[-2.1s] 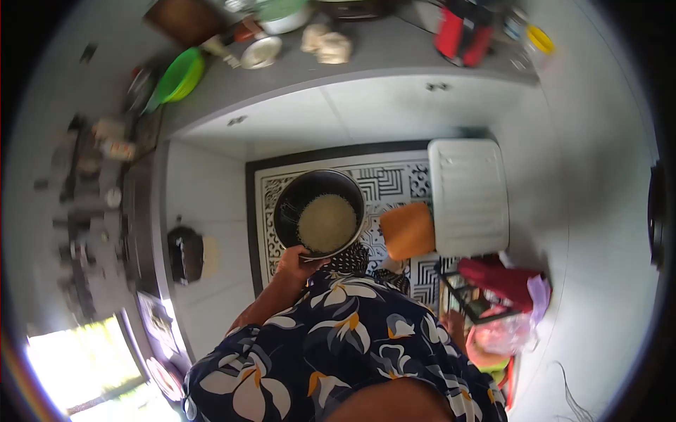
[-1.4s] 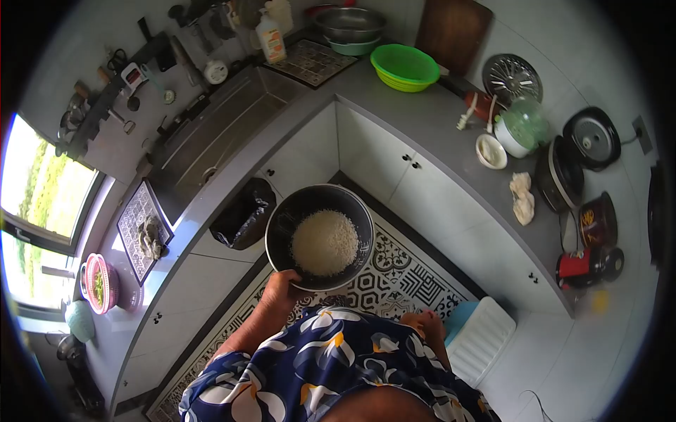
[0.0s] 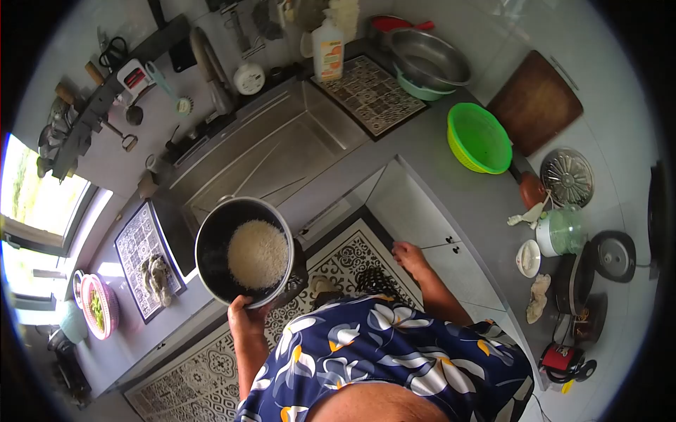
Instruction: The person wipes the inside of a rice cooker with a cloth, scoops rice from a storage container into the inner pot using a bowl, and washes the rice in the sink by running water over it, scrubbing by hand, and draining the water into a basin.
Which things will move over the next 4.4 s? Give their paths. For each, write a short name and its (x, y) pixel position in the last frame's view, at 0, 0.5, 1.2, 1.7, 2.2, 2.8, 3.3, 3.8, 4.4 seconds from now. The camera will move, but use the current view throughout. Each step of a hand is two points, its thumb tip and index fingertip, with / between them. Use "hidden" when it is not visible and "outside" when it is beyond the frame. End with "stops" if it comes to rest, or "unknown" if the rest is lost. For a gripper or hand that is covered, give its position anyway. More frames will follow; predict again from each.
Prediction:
dark rice cooker inner pot: (246, 253) (251, 202) (255, 187) (255, 185) (255, 194) (252, 202) (256, 195) (256, 200) (258, 162)
stainless steel basin: (428, 58) (428, 58) (428, 58) (428, 58) (428, 58) (437, 58) (493, 123) (494, 133) (488, 121)
left hand: (248, 298)/(250, 283) (256, 239)/(259, 231) (262, 222)/(268, 218) (260, 216)/(268, 213) (260, 230)/(262, 231) (252, 239)/(254, 238) (259, 231)/(265, 231) (260, 240)/(263, 241) (266, 190)/(267, 187)
right hand: (394, 249)/(393, 246) (362, 148)/(359, 146) (323, 170)/(322, 163) (325, 170)/(323, 163) (441, 83)/(437, 91) (454, 85)/(454, 87) (503, 159)/(501, 162) (518, 163)/(526, 179) (305, 111)/(304, 111)

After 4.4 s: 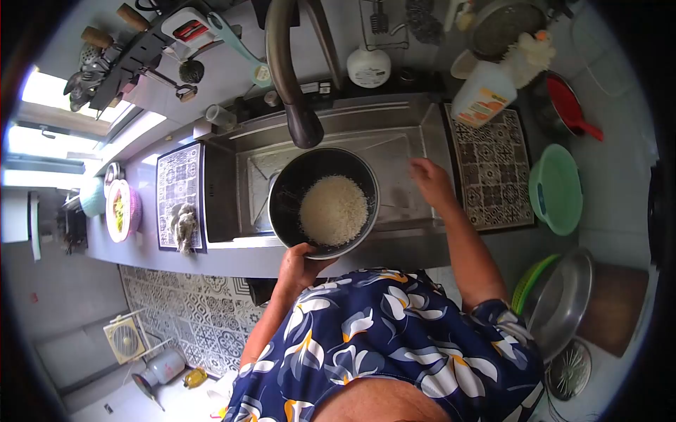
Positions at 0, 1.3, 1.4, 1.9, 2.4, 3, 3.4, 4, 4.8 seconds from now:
mint green plastic basin: (556, 189) (556, 189) (556, 189) (556, 189) (556, 189) (556, 189) (556, 189) (561, 193) (525, 184)
right hand: (411, 168)/(412, 162) (391, 193)/(387, 197) (390, 210)/(388, 212) (379, 229)/(384, 227) (381, 228)/(384, 226) (378, 229)/(385, 225) (504, 221)/(497, 216) (549, 210)/(539, 212) (526, 222)/(522, 220)

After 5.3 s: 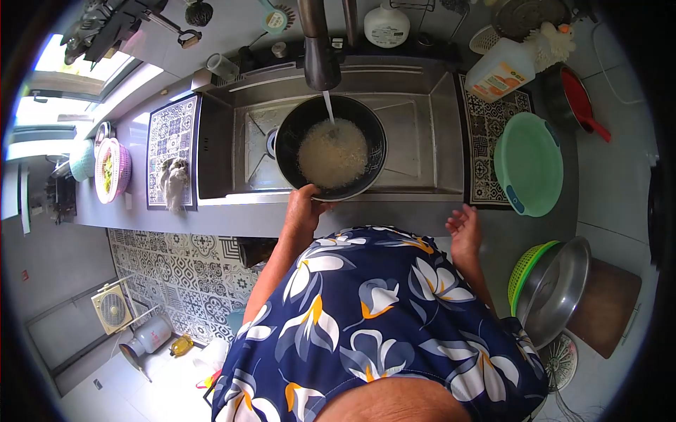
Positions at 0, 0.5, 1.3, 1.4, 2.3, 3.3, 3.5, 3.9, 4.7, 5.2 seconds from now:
left hand: (318, 197)/(325, 191) (318, 189)/(326, 182) (316, 190)/(318, 175) (316, 189)/(319, 175) (313, 188)/(316, 175) (314, 189)/(317, 179) stops
right hand: (474, 208)/(464, 206) (389, 164)/(388, 148) (351, 178)/(349, 156) (343, 191)/(341, 174) (334, 162)/(325, 139) (317, 185)/(307, 165) (340, 162)/(335, 141) (317, 174)/(302, 156) (350, 115)/(341, 118) (327, 116)/(320, 124)

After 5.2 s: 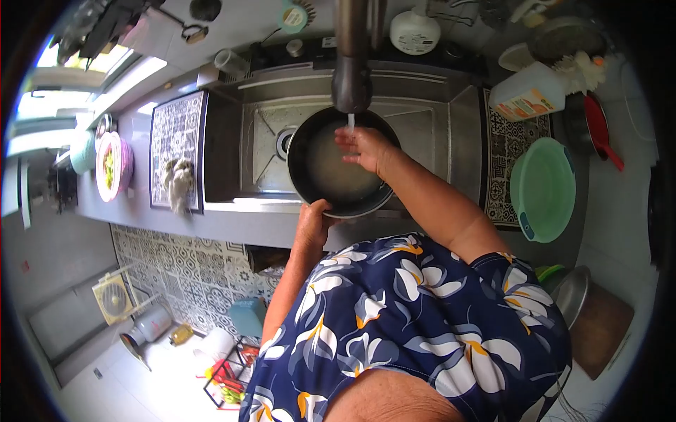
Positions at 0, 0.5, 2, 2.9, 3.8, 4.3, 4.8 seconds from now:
dark rice cooker inner pot: (344, 162) (343, 162) (331, 187) (300, 231) stops
left hand: (329, 204)/(336, 195) (326, 211)/(333, 202) (315, 235)/(322, 218) (296, 272)/(300, 251) (298, 273)/(290, 249) stops
right hand: (345, 127)/(337, 134) (397, 88)/(384, 88) (332, 211)/(316, 179) (315, 252)/(309, 229) (303, 243)/(297, 227) (324, 220)/(315, 187) (295, 229)/(294, 222)

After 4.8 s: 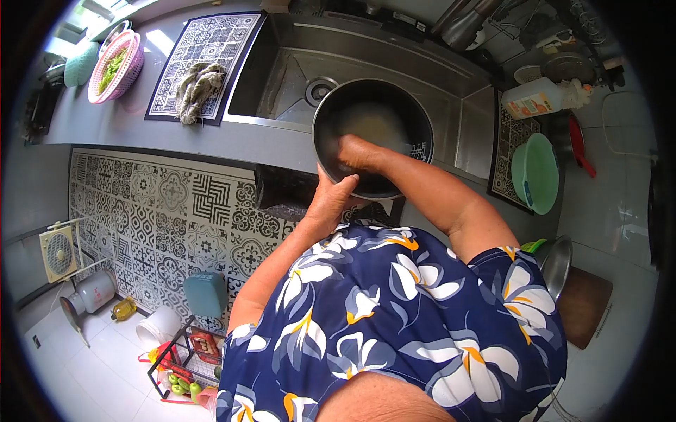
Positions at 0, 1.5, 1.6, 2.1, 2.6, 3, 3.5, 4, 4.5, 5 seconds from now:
left hand: (358, 176)/(344, 156) (357, 176)/(340, 156) (356, 175)/(339, 156) (356, 176)/(338, 156) (354, 177)/(337, 156) (353, 175)/(336, 154) (354, 176)/(338, 155) (353, 174)/(336, 153) (346, 174)/(328, 156) (347, 172)/(315, 155)
right hand: (332, 157)/(329, 153) (358, 179)/(352, 147) (340, 174)/(333, 152) (372, 137)/(375, 107) (330, 156)/(324, 149) (368, 139)/(367, 112) (330, 150)/(329, 150) (354, 145)/(359, 117) (348, 137)/(350, 133) (361, 177)/(355, 143)

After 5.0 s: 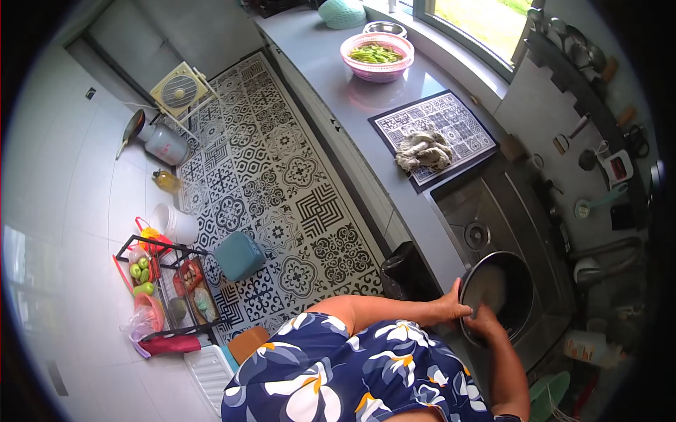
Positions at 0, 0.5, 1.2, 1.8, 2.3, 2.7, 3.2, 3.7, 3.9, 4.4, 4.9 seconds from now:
left hand: (472, 310)/(457, 279) (476, 309)/(460, 279) (478, 313)/(474, 285) (477, 314)/(474, 289) (480, 314)/(477, 295) (473, 314)/(471, 294) (473, 315)/(469, 293) (474, 315)/(470, 300) (477, 315)/(472, 301) (478, 314)/(478, 300) (477, 316)/(478, 300)
right hand: (462, 317)/(476, 293) (471, 316)/(490, 291) (454, 318)/(466, 294) (458, 308)/(461, 298) (491, 301)/(495, 291) (487, 269)/(488, 266) (485, 298)/(483, 293) (464, 299)/(463, 296) (471, 318)/(466, 315) (484, 327)/(481, 326) (484, 331)/(483, 323)

